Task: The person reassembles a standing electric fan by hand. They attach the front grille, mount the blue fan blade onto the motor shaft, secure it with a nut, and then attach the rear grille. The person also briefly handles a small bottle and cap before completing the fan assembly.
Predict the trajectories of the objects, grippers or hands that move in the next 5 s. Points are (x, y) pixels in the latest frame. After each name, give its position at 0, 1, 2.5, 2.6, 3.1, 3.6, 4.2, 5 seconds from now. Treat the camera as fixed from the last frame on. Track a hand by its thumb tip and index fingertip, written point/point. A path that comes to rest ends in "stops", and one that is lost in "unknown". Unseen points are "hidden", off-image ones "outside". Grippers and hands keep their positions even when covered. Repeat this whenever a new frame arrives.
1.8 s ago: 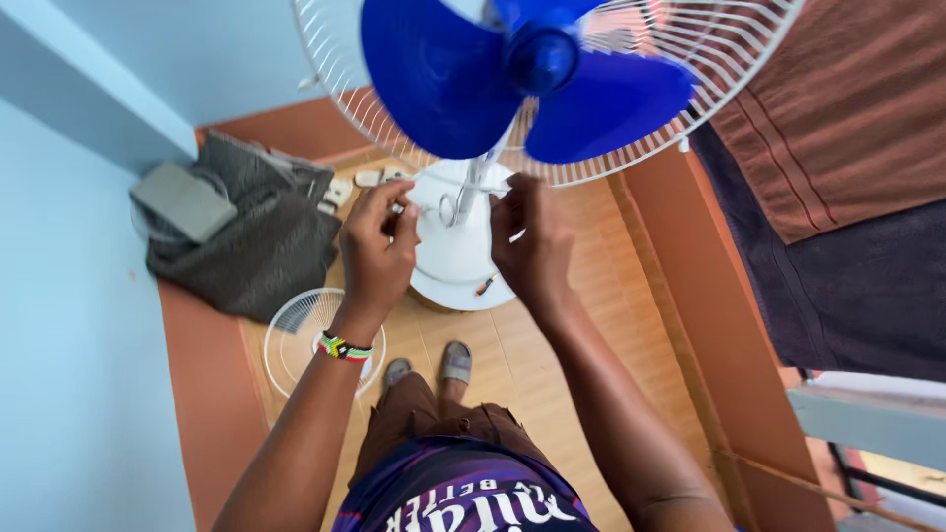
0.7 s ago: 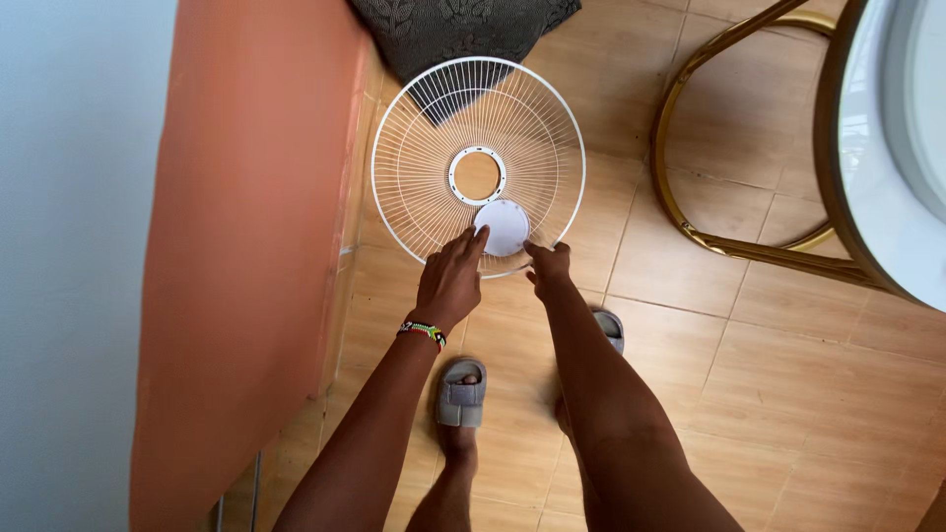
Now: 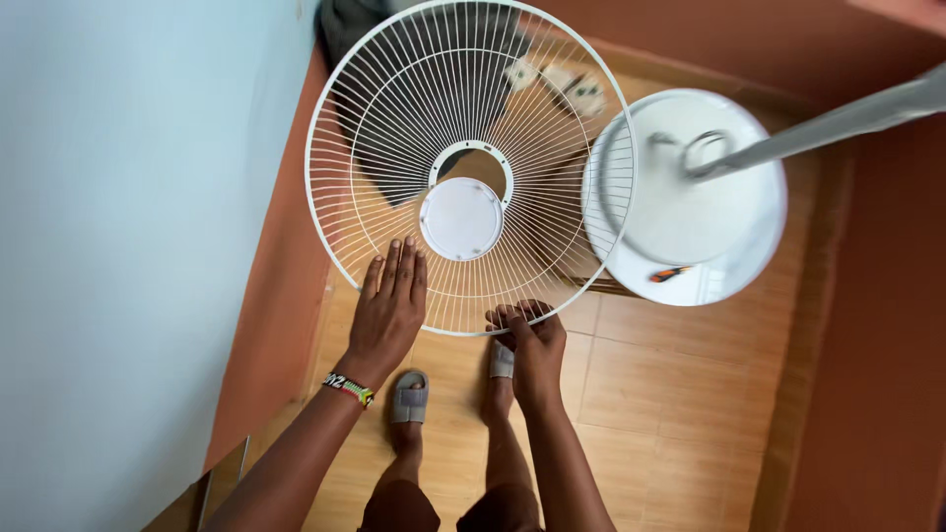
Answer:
white wire front fan grille: (471, 170) (485, 450) outside outside outside outside outside (899, 507)
round white AILYONS logo cap: (461, 219) (534, 466) outside outside outside outside outside (824, 489)
left hand: (410, 294)/(419, 257) outside unknown
right hand: (515, 317)/(519, 308) (527, 489)/(582, 418) outside outside outside outside outside outside/(881, 488)

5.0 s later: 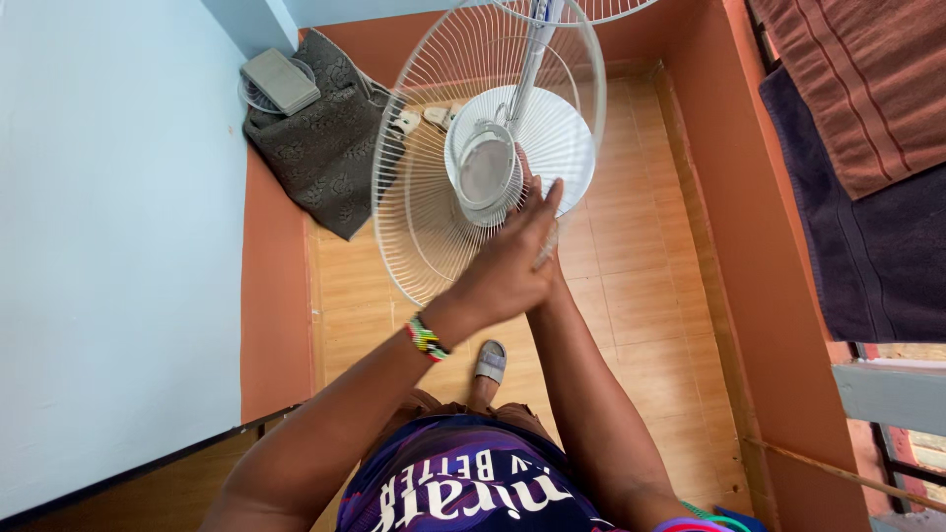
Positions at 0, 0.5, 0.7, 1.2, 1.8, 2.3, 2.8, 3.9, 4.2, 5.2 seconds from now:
white wire front fan grille: (488, 155) (439, 165) (434, 177) (447, 203) (450, 194) (451, 184) (482, 172) (517, 159) (478, 184) (430, 195)
round white AILYONS logo cap: (486, 173) (484, 183) (479, 190) (515, 198) (502, 191) (495, 194) hidden (505, 159) (474, 184) (430, 193)
left hand: (561, 254)/(564, 165) (419, 195)/(445, 136) (412, 192)/(438, 131) (402, 185)/(429, 134) (417, 199)/(434, 128) (427, 196)/(442, 124) (479, 231)/(512, 167) (539, 202)/(472, 119) (497, 217)/(450, 145) (449, 234)/(428, 201)
right hand: (540, 195)/(526, 169) (470, 218)/(497, 157) (472, 211)/(489, 162) (490, 219)/(521, 164) (492, 200)/(514, 174) (489, 202)/(500, 158) (515, 190)/(509, 156) (548, 164)/(512, 145) (507, 169)/(474, 157) (459, 228)/(439, 225)

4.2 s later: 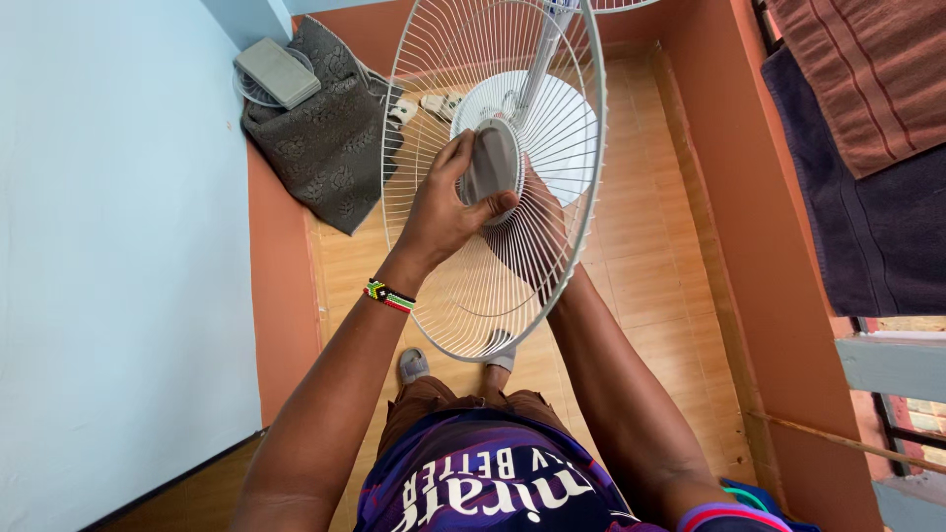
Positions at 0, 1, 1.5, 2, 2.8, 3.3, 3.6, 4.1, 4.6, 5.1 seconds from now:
white wire front fan grille: (497, 170) (447, 183) (400, 192) (429, 166) (478, 134) (434, 117) (464, 108) (598, 12) outside outside
round white AILYONS logo cap: (492, 170) (447, 181) (445, 196) (503, 165) (531, 138) (456, 125) (451, 168) (587, 74) outside outside
left hand: (518, 204)/(466, 131) (468, 223)/(446, 189) (437, 251)/(450, 221) (460, 231)/(484, 204) (460, 189)/(459, 121) (366, 242)/(347, 194) (435, 242)/(424, 227) (486, 139)/(459, 122) outside outside
right hand: (525, 153)/(491, 142) (477, 215)/(456, 213) (463, 241)/(459, 198) (490, 236)/(494, 185) (529, 161)/(520, 131) (563, 179)/(553, 183) (627, 184)/(597, 165) (686, 142)/(676, 133) outside outside

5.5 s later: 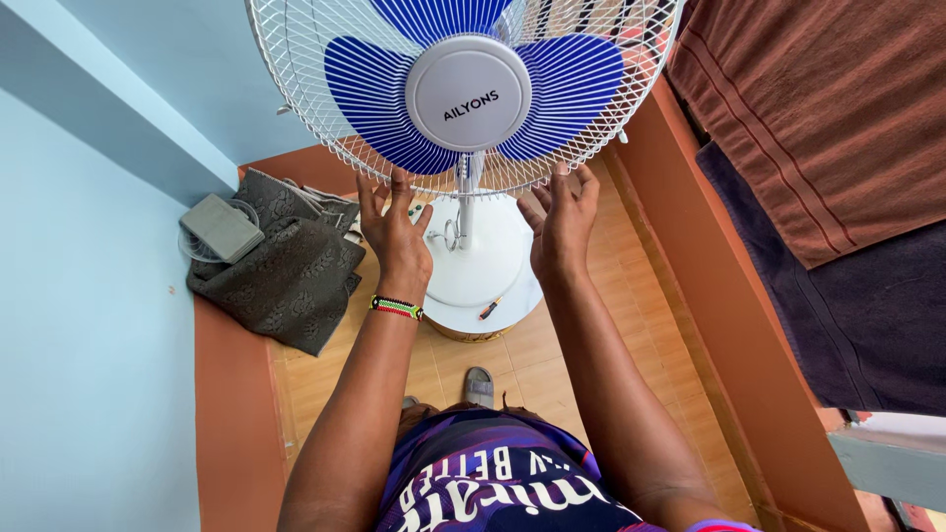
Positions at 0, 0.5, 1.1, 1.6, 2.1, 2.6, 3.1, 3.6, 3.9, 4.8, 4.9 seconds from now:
white wire front fan grille: (467, 74) (466, 80) (495, 93) (480, 135) (510, 141) (521, 146) (500, 143) (498, 134) (497, 124) (425, 97) (412, 108)
round white AILYONS logo cap: (467, 95) (464, 101) (450, 137) (297, 232) (276, 249) (282, 257) (294, 239) (327, 201) (359, 168) (452, 121) (442, 127)
white fan head with rear grille: (467, 56) (467, 56) (467, 56) (467, 56) (456, 113) (470, 119) (438, 118) (422, 106) (447, 96) (467, 64) (460, 78)
left hand: (401, 174)/(360, 174) (398, 175)/(395, 174) (372, 188)/(405, 170) (265, 111)/(287, 170) (312, 139)/(290, 170) (299, 152)/(352, 149) (306, 156)/(315, 192) (301, 132)/(316, 180) (301, 150)/(332, 150) (457, 205)/(488, 191) (452, 205)/(478, 190)
right hand: (563, 166)/(573, 164) (555, 173)/(581, 170) (344, 160)/(313, 111) (346, 186)/(329, 131) (368, 191)/(357, 146) (397, 190)/(390, 151) (377, 200)/(391, 153) (371, 184)/(373, 140) (393, 175)/(382, 130) (630, 145)/(600, 127) (618, 159)/(586, 134)

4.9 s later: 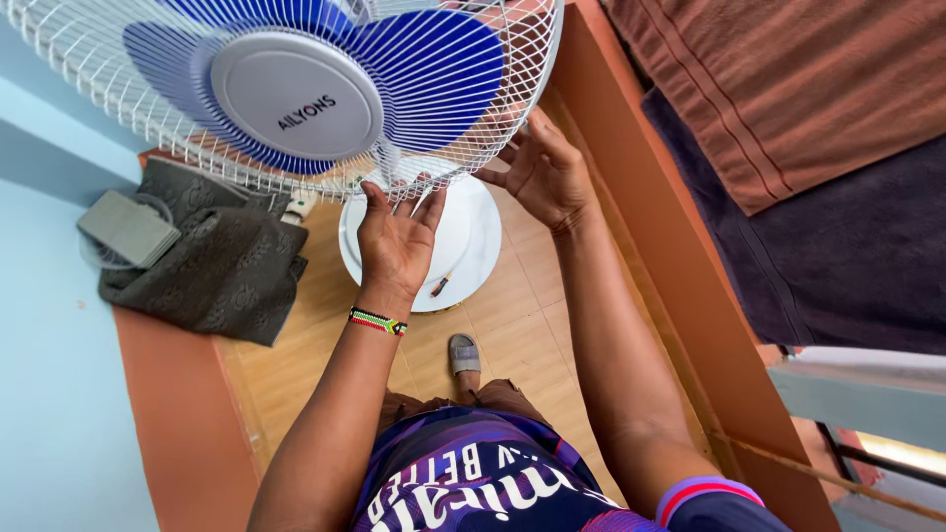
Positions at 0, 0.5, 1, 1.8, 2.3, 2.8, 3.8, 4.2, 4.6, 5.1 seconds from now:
white wire front fan grille: (299, 77) (310, 89) (308, 85) (361, 34) (349, 30) (330, 34) (300, 14) (300, 40) (339, 90) (280, 55)
round white AILYONS logo cap: (296, 98) (288, 104) (269, 100) (264, 39) stops
white fan head with rear grille: (347, 37) (358, 62) (356, 56) outside outside (369, 4) outside (310, 23) (335, 50) (308, 13)
left hand: (363, 186)/(398, 165) (361, 190)/(401, 173) (361, 188)/(397, 171) (420, 199)/(435, 212) unknown
right hand: (534, 117)/(501, 92) (516, 144)/(490, 113) (505, 149)/(493, 117) (595, 97)/(596, 80) outside outside outside outside outside outside

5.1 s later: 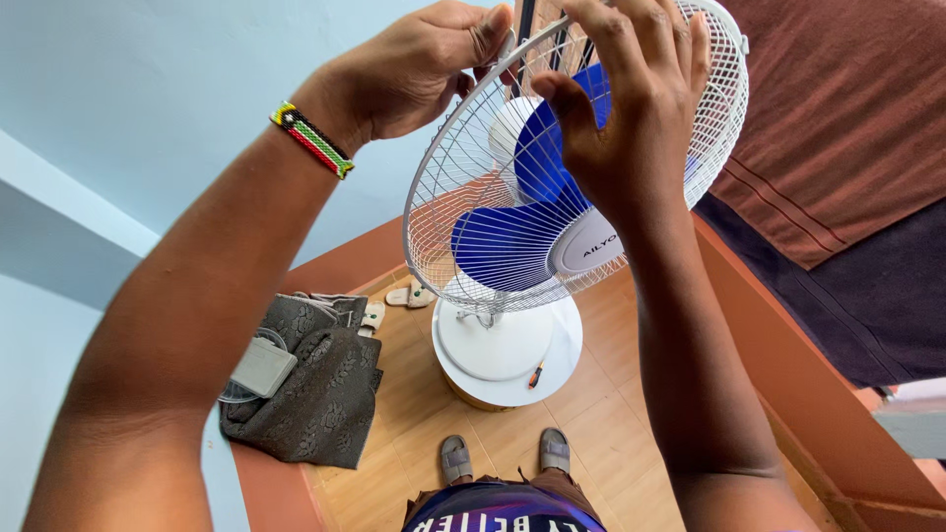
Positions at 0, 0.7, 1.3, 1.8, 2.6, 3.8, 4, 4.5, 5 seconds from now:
white wire front fan grille: (576, 185) (590, 202) (608, 230) (625, 252) hidden (597, 373) (597, 373) (597, 373) hidden
round white AILYONS logo cap: (591, 241) (591, 241) (625, 279) (651, 263) hidden hidden (554, 433) hidden hidden
small orange and black screwdriver: (535, 375) (535, 375) (535, 375) (535, 375) (557, 366) outside outside outside outside
white fan head with rear grille: (529, 155) (533, 163) (567, 182) (538, 226) (538, 226) (538, 226) (538, 226) (538, 226) hidden
left hand: (504, 24)/(518, 83) (518, 33)/(515, 57) (509, 318)/(488, 271) (522, 318)/(493, 303) (546, 389)/(547, 391) outside outside outside outside
right hand: (535, 81)/(572, 17) (540, 79)/(599, 11) (540, 291)/(598, 237) (599, 310)/(606, 284) (552, 372)/(568, 372) (514, 527)/(519, 523) outside outside outside

